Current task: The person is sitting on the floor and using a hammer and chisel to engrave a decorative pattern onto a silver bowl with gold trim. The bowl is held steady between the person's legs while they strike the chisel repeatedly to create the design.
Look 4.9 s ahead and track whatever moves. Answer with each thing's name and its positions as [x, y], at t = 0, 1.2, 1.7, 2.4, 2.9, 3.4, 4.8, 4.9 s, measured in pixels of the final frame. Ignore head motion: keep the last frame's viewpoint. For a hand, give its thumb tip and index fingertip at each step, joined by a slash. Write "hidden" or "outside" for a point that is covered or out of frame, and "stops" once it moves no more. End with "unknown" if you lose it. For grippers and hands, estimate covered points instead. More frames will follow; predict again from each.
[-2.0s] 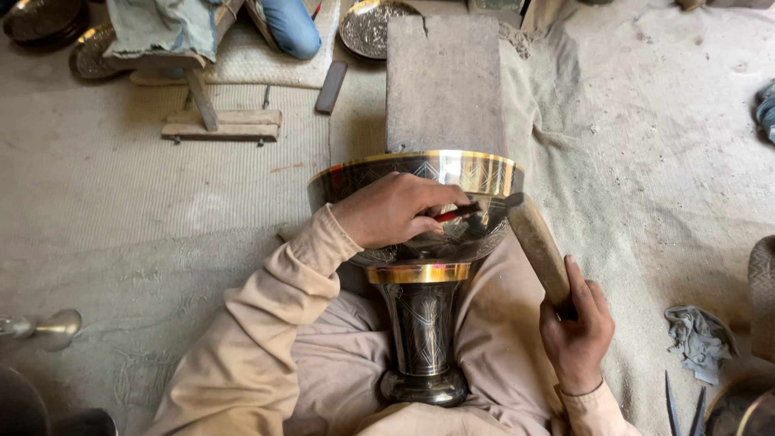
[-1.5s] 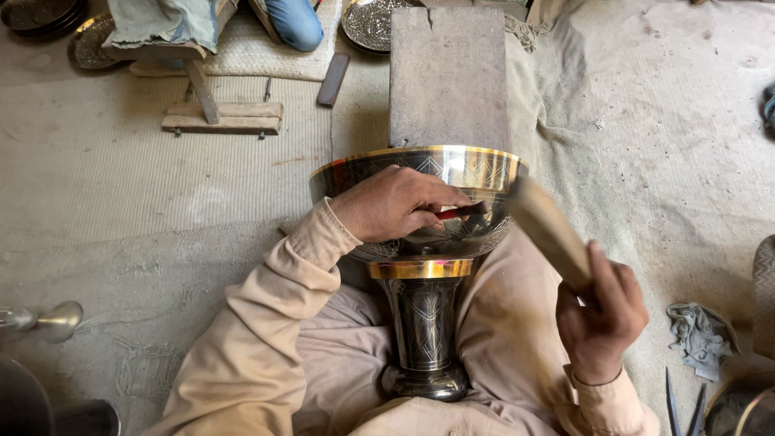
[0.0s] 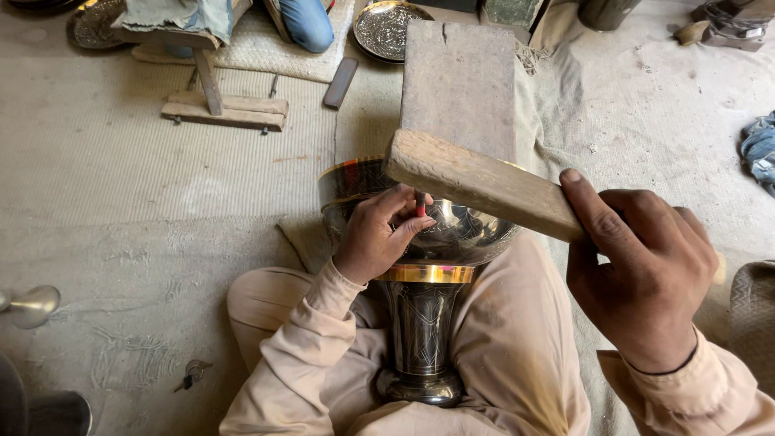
wooden striking stick: [533, 203] [521, 247] [567, 240] [589, 282] [554, 267] [565, 249] [431, 329] [438, 331]
small chisel with red band: [420, 206] hidden [462, 207] [481, 228] [480, 223] [472, 211] [357, 205] [357, 205]
left hand: [431, 221]/[426, 198] [410, 225]/[402, 216] [456, 225]/[473, 195] [463, 237]/[500, 218] [461, 229]/[499, 211] [458, 229]/[481, 200] [375, 211]/[363, 196] [375, 211]/[363, 196]
right hand: [592, 223]/[571, 178] [526, 247]/[498, 209] [585, 288]/[605, 241] [562, 298]/[594, 277] [575, 305]/[591, 267] [592, 282]/[603, 248] [415, 378]/[426, 347] [417, 378]/[427, 348]

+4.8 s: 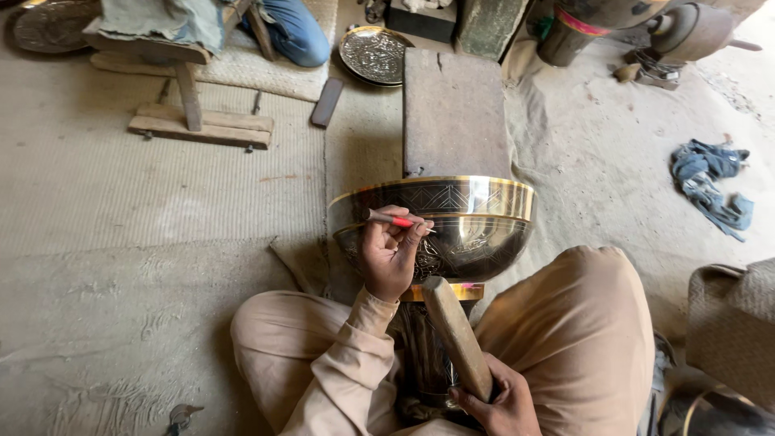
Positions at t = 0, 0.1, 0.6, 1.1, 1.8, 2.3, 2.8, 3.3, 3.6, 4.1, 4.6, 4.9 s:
wooden striking stick: [460, 343] [469, 344] [461, 370] [476, 357] [596, 252] [605, 244] [623, 193] [601, 165] [578, 201] [591, 254] [614, 265] [600, 231]
small chisel with red band: [400, 222] [399, 221] [404, 221] [407, 226] [511, 208] [530, 223] [510, 202] [473, 201] [457, 221] [451, 232] [446, 240] [435, 241]
left hand: [419, 228]/[406, 212] [418, 227]/[405, 213] [423, 223]/[410, 211] [429, 227]/[412, 213] [512, 231]/[521, 189] [520, 248]/[556, 213] [506, 222]/[518, 183] [487, 219]/[476, 199] [478, 223]/[460, 224] [466, 239]/[458, 235] [467, 249]/[454, 241] [460, 241]/[438, 235]
right hand: [451, 393]/[456, 361] [454, 393]/[459, 362] [451, 415]/[454, 380] [469, 404]/[470, 375] [611, 287]/[617, 243] [626, 277]/[652, 247] [650, 233]/[657, 196] [653, 192]/[616, 158] [624, 199]/[579, 166] [586, 265]/[538, 228] [587, 280]/[546, 249] [610, 247]/[573, 209]

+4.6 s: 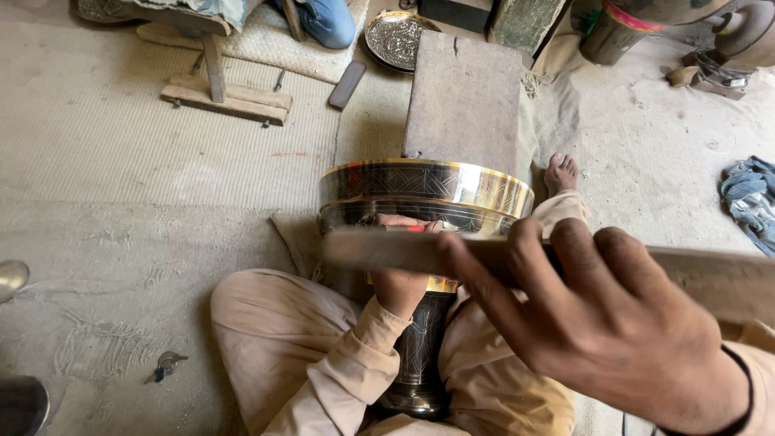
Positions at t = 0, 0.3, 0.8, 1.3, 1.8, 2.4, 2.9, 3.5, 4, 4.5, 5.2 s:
wooden striking stick: [533, 260] [546, 229] [550, 246] [569, 189] [576, 239] [570, 197] [559, 246] [542, 241] [530, 229] [525, 245] [589, 220]
small chisel with red band: [414, 229] [397, 226] [416, 210] [439, 192] [492, 214] [427, 202] [408, 213] [387, 226] hidden hidden [465, 196]
left hand: [435, 240]/[422, 230] [423, 229]/[401, 220] [421, 223]/[407, 216] [454, 207]/[448, 189] [478, 229]/[508, 213] [446, 211]/[434, 206] [428, 222]/[417, 219] [413, 225]/[394, 219] [416, 224]/[392, 213] [418, 224]/[403, 216] [459, 216]/[474, 176]
right hand: [508, 275]/[463, 235] [554, 247]/[519, 203] [517, 253]/[469, 213] [624, 214]/[588, 169] [606, 286]/[628, 253] [586, 200]/[576, 163] [513, 246]/[474, 197] [539, 253]/[517, 201] [486, 250]/[457, 199] [486, 250]/[434, 207] [615, 233]/[585, 193]

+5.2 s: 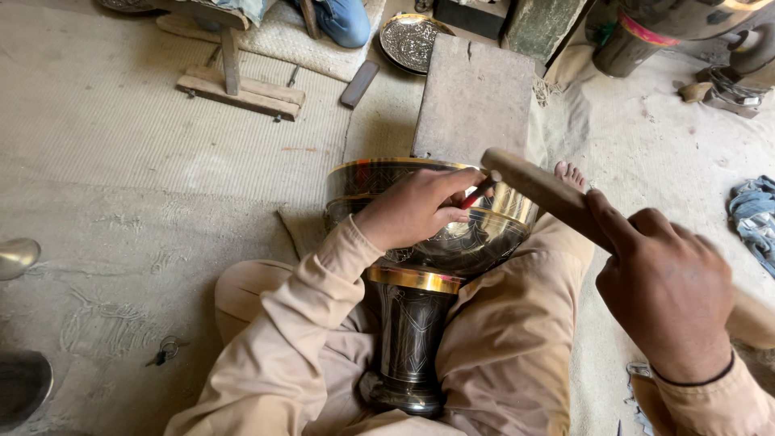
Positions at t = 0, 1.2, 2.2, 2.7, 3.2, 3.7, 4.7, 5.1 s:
wooden striking stick: [599, 224] [586, 177] [489, 247] [544, 245] [560, 271] [597, 292] [571, 292] [582, 215]
small chisel with red band: [476, 195] [456, 192] hidden hidden [477, 203] [498, 226] [492, 233] [444, 196]
left hand: [470, 214]/[486, 175] [460, 213]/[468, 168] [419, 236]/[411, 224] [397, 221]/[390, 215] [471, 220]/[488, 186] [475, 240]/[514, 221] [475, 239]/[513, 231] [456, 212]/[449, 197]
right hand: [626, 238]/[597, 197] [600, 226]/[599, 180] [461, 257]/[416, 222] [549, 247]/[529, 203] [581, 300]/[579, 258] [576, 332]/[613, 304] [570, 337]/[602, 302] [609, 217]/[589, 184]

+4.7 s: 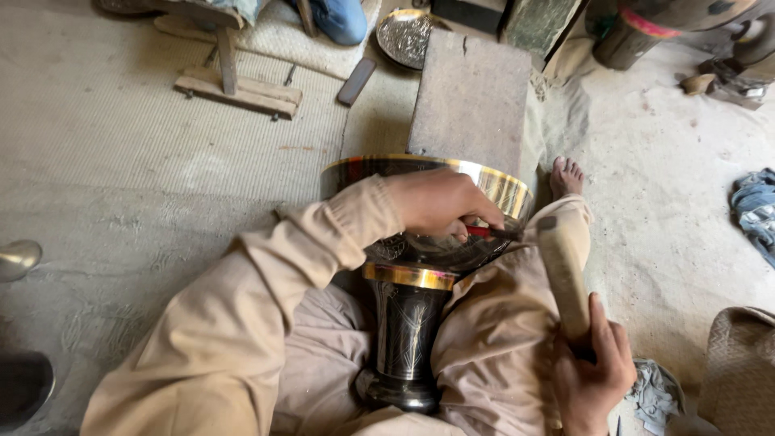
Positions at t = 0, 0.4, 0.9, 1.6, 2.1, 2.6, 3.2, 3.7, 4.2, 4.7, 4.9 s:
wooden striking stick: [569, 291] [573, 213] [533, 231] [566, 287] [588, 289] [551, 287] [553, 295] [554, 302] [521, 289] [533, 300] [543, 302]
small chisel with red band: [487, 233] [436, 196] [358, 220] [279, 244] [307, 244] [317, 246] [253, 247] [461, 216] [501, 231] [494, 240] [492, 240]
left hand: [469, 239]/[507, 230] [448, 212]/[441, 197] [424, 219]/[412, 212] [290, 237]/[285, 235] [318, 239]/[322, 237] [326, 245]/[329, 244] [268, 240]/[265, 239] [468, 234]/[473, 209] [482, 247]/[520, 222] [475, 246]/[511, 233] [475, 251]/[508, 234]
right hand: [569, 337]/[600, 300] [601, 215]/[579, 182] [514, 223]/[466, 179] [544, 314]/[577, 293] [560, 320]/[593, 306] [533, 322]/[548, 312] [551, 323]/[564, 293] [523, 335]/[553, 297] [512, 336]/[546, 292] [525, 342]/[566, 309] [529, 342]/[572, 310]

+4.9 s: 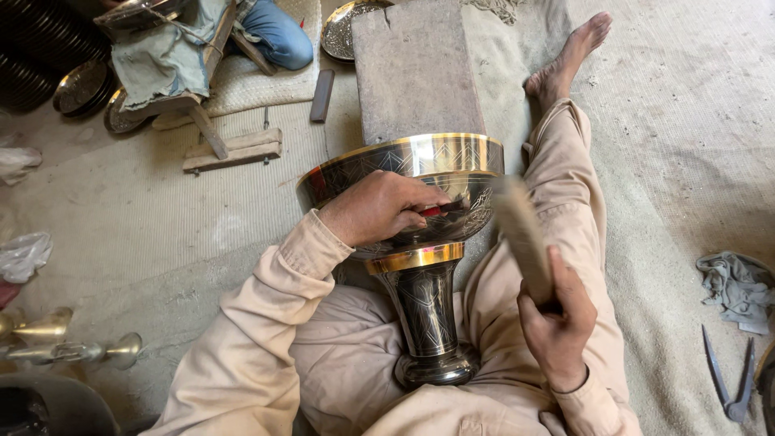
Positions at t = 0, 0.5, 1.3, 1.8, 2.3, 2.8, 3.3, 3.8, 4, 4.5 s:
wooden striking stick: [527, 248] [540, 247] [507, 237] [523, 242] [520, 248] [503, 237] [500, 240] [538, 232] [533, 233] [560, 224]
small chisel with red band: [437, 211] [430, 216] [423, 217] [418, 222] [413, 227] [374, 205] [433, 194] [448, 208] stops
left hand: [425, 227]/[449, 199] [422, 228]/[445, 199] [419, 232]/[436, 207] [413, 232]/[429, 206] [415, 236]/[423, 208] [394, 213]/[386, 191] [433, 215]/[440, 175] [436, 225]/[465, 190] [435, 223]/[463, 192] [433, 221]/[457, 185]
right hand: [530, 293]/[554, 248] [535, 290]/[565, 254] [536, 287]/[543, 241] [543, 284]/[554, 237] [541, 284]/[555, 236] [542, 286]/[537, 232] [516, 292]/[524, 242] [531, 279]/[560, 234] [542, 280]/[560, 233] [542, 271]/[582, 226]

